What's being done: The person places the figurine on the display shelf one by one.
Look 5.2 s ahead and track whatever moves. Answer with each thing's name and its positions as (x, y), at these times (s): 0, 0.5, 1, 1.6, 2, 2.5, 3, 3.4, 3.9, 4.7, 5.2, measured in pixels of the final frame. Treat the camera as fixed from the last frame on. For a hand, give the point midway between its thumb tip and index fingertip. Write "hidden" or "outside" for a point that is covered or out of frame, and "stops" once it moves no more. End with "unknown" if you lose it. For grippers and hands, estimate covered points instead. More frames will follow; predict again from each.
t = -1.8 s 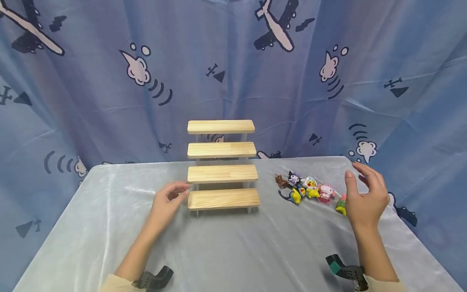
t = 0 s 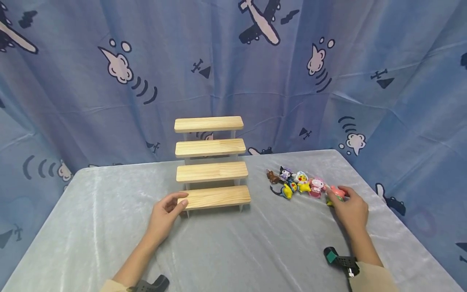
yellow and green figurine with pink hood: (335, 195) (335, 194) (337, 197) (336, 196) (336, 196) (338, 195) (339, 195) (339, 195) (340, 195) (339, 184) (326, 175)
right hand: (342, 189) (343, 186) (340, 189) (337, 189) (339, 189) (344, 187) (339, 191) (339, 190) (342, 189) (339, 179) (325, 171)

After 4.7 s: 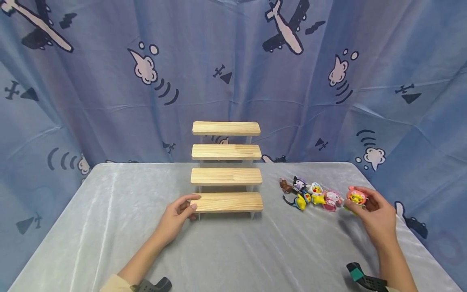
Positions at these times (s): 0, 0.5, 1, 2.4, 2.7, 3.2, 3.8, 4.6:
yellow and green figurine with pink hood: (356, 198) (343, 188) (323, 171) (251, 162) (245, 166) (238, 175) (224, 186) (218, 192)
right hand: (356, 193) (343, 184) (324, 168) (251, 159) (247, 165) (239, 174) (226, 186) (220, 192)

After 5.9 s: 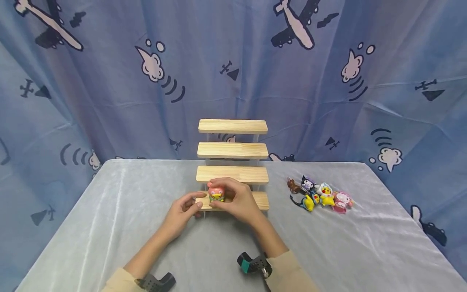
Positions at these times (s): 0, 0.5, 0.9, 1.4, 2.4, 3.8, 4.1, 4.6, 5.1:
right hand: (219, 195) (220, 197) (219, 195) (220, 195) (223, 191) (307, 181) (323, 180) (344, 182) (357, 185)

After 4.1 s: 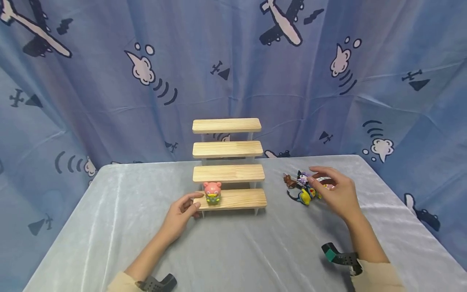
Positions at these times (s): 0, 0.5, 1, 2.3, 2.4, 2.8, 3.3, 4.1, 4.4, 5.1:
pink and white My Melody figurine: (328, 185) (328, 185) (328, 185) (337, 187) (337, 187) (335, 186) (335, 187) (338, 182) (338, 175) (326, 165)
right hand: (316, 174) (338, 175) (350, 177) (348, 184) (350, 183) (348, 184) (345, 186) (348, 182) (352, 177) (343, 169)

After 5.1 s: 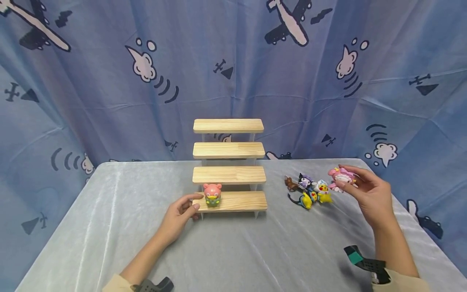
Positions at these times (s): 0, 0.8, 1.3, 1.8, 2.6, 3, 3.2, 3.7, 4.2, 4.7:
pink and white My Melody figurine: (341, 178) (322, 177) (295, 173) (269, 164) (260, 175) (253, 181) (250, 184) (243, 190) stops
right hand: (347, 174) (328, 175) (301, 171) (275, 164) (264, 176) (257, 182) (254, 184) (246, 191) (244, 194) (244, 195)

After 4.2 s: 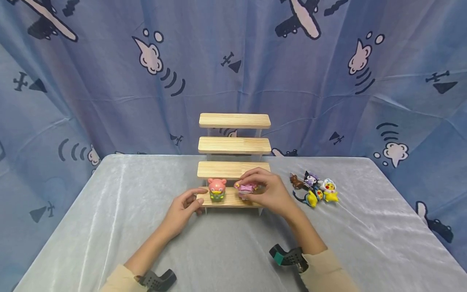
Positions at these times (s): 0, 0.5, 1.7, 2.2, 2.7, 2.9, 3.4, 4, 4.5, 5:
right hand: (249, 191) (249, 192) (251, 191) (266, 178) (302, 176) (318, 177) (342, 176) (337, 179) stops

